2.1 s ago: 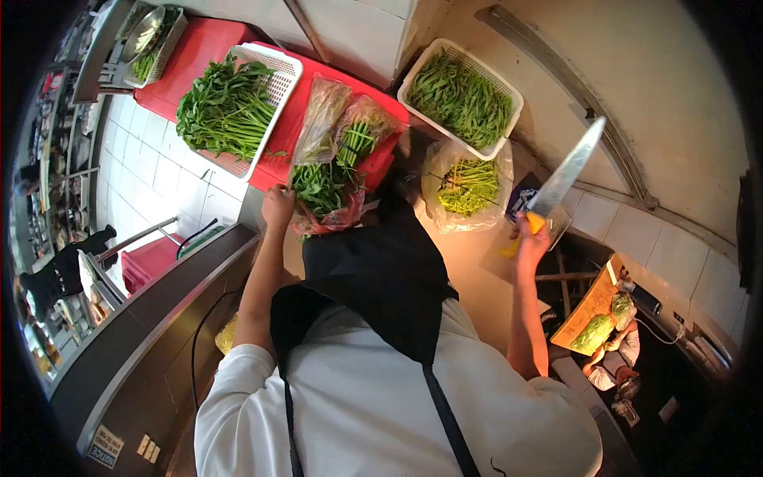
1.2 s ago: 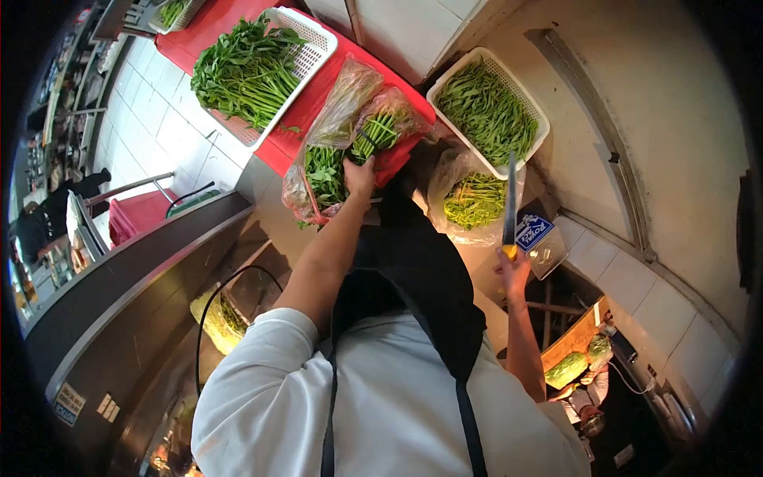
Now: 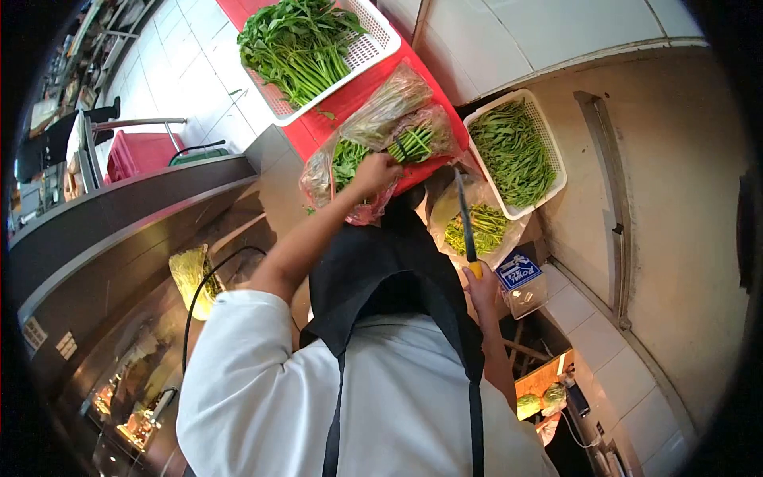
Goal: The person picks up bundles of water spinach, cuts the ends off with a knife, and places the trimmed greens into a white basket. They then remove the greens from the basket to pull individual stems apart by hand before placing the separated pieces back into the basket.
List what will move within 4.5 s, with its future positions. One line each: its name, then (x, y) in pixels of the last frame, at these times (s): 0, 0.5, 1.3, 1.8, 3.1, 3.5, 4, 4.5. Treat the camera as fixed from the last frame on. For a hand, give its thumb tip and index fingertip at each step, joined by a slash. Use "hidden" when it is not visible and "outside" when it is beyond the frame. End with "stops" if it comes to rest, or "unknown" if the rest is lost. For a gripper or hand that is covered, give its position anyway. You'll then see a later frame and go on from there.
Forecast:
yellow-handled kitchen knife: (467, 227) (437, 167) (424, 172) (385, 145) (350, 205) (314, 176) (324, 160) (322, 162)
leafy water spinach bundle: (358, 153) (344, 145) (345, 135) (338, 134) (337, 161) stops
pink plastic bag: (370, 155) (370, 155) (370, 155) (357, 146) (329, 165) (318, 167) (336, 148) (340, 149)
left hand: (397, 163)/(390, 160) (351, 151)/(348, 134) (358, 141)/(339, 117) (349, 139)/(336, 111) (303, 208)/(292, 210) (294, 203)/(295, 206) (295, 196)/(300, 192) (312, 194)/(312, 194)
right hand: (465, 267)/(471, 265) (446, 200)/(455, 201) (438, 206)/(450, 202) (402, 175)/(417, 170) (364, 207)/(381, 210) (319, 177)/(331, 187) (300, 143)/(301, 161) (291, 142)/(297, 152)

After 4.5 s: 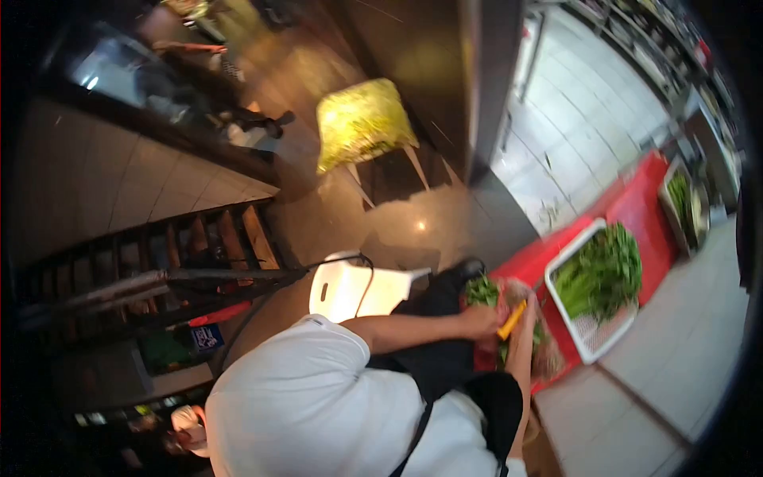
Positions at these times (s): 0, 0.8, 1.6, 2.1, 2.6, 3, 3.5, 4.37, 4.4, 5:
yellow-handled kitchen knife: (514, 317) (498, 402) (496, 376) (547, 337) (524, 335) (493, 331) (500, 332) (497, 393) (497, 393) (524, 397)
leafy water spinach bundle: (507, 322) (507, 322) (507, 322) (507, 322) (507, 322) (507, 322) (507, 322) (517, 337) (519, 336) (521, 333)
pink plastic bag: (520, 328) (512, 329) (512, 333) (509, 340) (506, 332) (510, 347) (503, 346) (510, 341) stops
left hand: (497, 324)/(494, 320) (485, 315)/(479, 317) (485, 324)/(487, 323) (485, 343)/(484, 340) (483, 304)/(479, 315) (482, 318)/(483, 322) (453, 344)/(450, 334) (538, 354)/(545, 353) (539, 352)/(544, 350) (532, 356)/(547, 347)
right hand: (535, 292)/(523, 290) (514, 384)/(506, 399) (503, 346)/(494, 362) (554, 335)/(534, 344) (511, 361)/(512, 366) (492, 352)/(497, 352) (497, 344)/(501, 346) (483, 411)/(482, 413) (482, 411)/(482, 413) (510, 407)/(506, 409)

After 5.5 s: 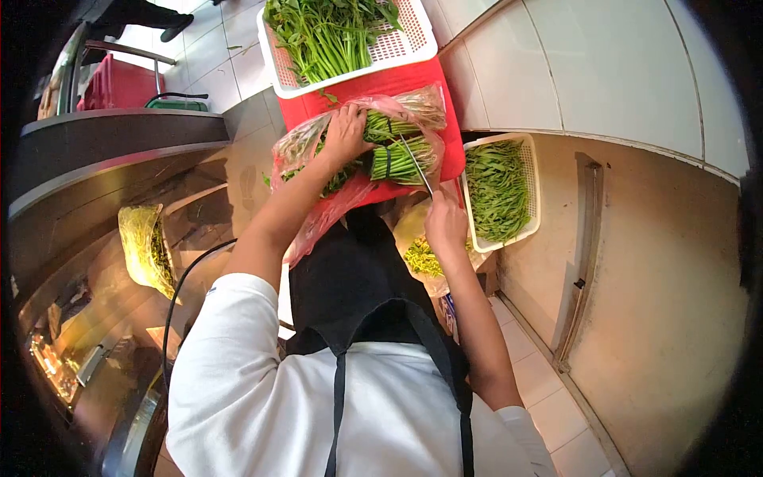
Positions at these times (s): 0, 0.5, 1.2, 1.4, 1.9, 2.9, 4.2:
yellow-handled kitchen knife: (420, 171) (421, 174) (397, 149) (390, 149) (391, 146) (389, 145) (393, 159)
left hand: (373, 144)/(365, 108) (368, 143)/(366, 108) (363, 141)/(361, 108) (361, 140)/(361, 109) (360, 135)/(360, 110) stops
right hand: (434, 205)/(437, 204) (442, 213)/(446, 211) (410, 181)/(415, 180) (406, 184)/(410, 183) (405, 180)/(408, 179) (398, 171)/(401, 171) (401, 184)/(404, 184)

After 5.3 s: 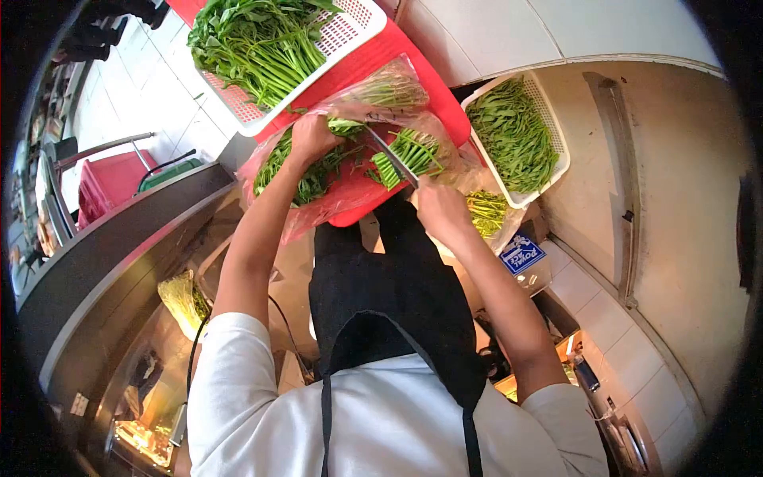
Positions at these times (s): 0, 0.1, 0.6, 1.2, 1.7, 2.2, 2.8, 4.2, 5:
yellow-handled kitchen knife: (397, 161) (399, 156) (378, 150) (379, 172) (361, 153) (375, 174) (410, 204) (514, 140) (590, 250)
leafy water spinach bundle: (306, 155) (304, 156) (306, 156) (297, 143) (293, 150) (292, 147) (291, 131) (316, 119) hidden
left hand: (342, 139)/(335, 117) (343, 144)/(331, 118) (345, 149)/(331, 117) (335, 136)/(326, 116) (332, 156)/(323, 122) (320, 151)/(316, 111) (309, 151)/(293, 94) (280, 146)/(273, 60) unknown
right hand: (424, 193)/(428, 190) (424, 183)/(430, 182) (409, 183)/(410, 182) (398, 206)/(401, 204) (379, 185)/(382, 186) (395, 217)/(400, 215) (376, 249)/(395, 240) (388, 199)/(467, 138) (438, 277)/(481, 269)

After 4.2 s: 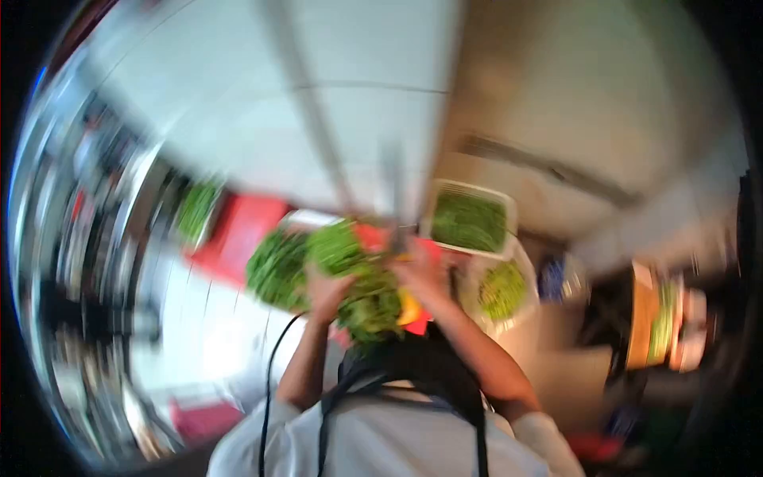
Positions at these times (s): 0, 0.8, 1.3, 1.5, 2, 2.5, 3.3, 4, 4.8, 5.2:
yellow-handled kitchen knife: (396, 227) (444, 223) (471, 268) (472, 265) (471, 240) (488, 254) (458, 286) (555, 246) (555, 304) (543, 317)
leafy water spinach bundle: (355, 280) (219, 213) (293, 251) stops
single water spinach stem: hidden (421, 265) (446, 303) (447, 299) (447, 269) (443, 256) (487, 270) (517, 279) (514, 216) (277, 179)
left hand: (352, 272)/(332, 256) (227, 192)/(212, 182) (321, 268)/(335, 245) (323, 258)/(337, 236) (425, 276)/(429, 264) (438, 271)/(441, 268) (413, 272)/(413, 271) (545, 258)/(541, 263) (524, 188)/(522, 191) (247, 117)/(253, 120)
right hand: (382, 259)/(390, 236) (418, 273)/(429, 262) (440, 308)/(451, 300) (442, 303)/(453, 296) (442, 276)/(451, 266) (483, 291)/(485, 286) (465, 313)/(466, 311) (554, 275)/(557, 279) (550, 322)/(549, 322) (543, 327)/(545, 334)

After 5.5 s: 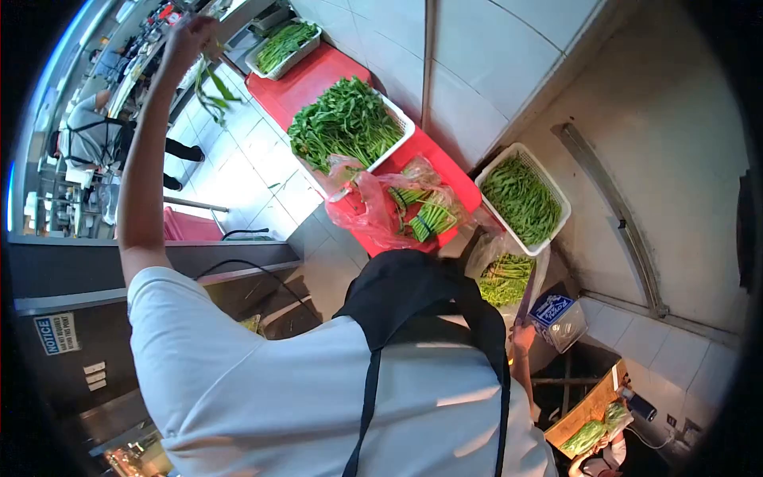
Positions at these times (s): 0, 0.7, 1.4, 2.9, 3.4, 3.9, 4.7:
yellow-handled kitchen knife: (525, 301) (464, 338) (472, 334) (481, 353) (471, 367) (471, 381) (496, 282)
pink plastic bag: (384, 206) (384, 206) (394, 224) (430, 211) (484, 291) (477, 266) (477, 266)
banded bunch of stem ends: (432, 218) (432, 218) (432, 218) (456, 228) (519, 290) (486, 257) (486, 257)
left hand: (213, 27)/(216, 25) (355, 182)/(356, 169) (394, 252)/(403, 236) (445, 221)/(447, 218) (516, 281)/(515, 278) (504, 258)/(504, 250) (356, 200)/(355, 181)
right hand: (519, 317)/(517, 321) (450, 354)/(450, 360) (457, 353)/(458, 357) (468, 367)/(468, 366) (462, 375)/(455, 377) (464, 386)/(459, 388) (494, 293)/(492, 296)

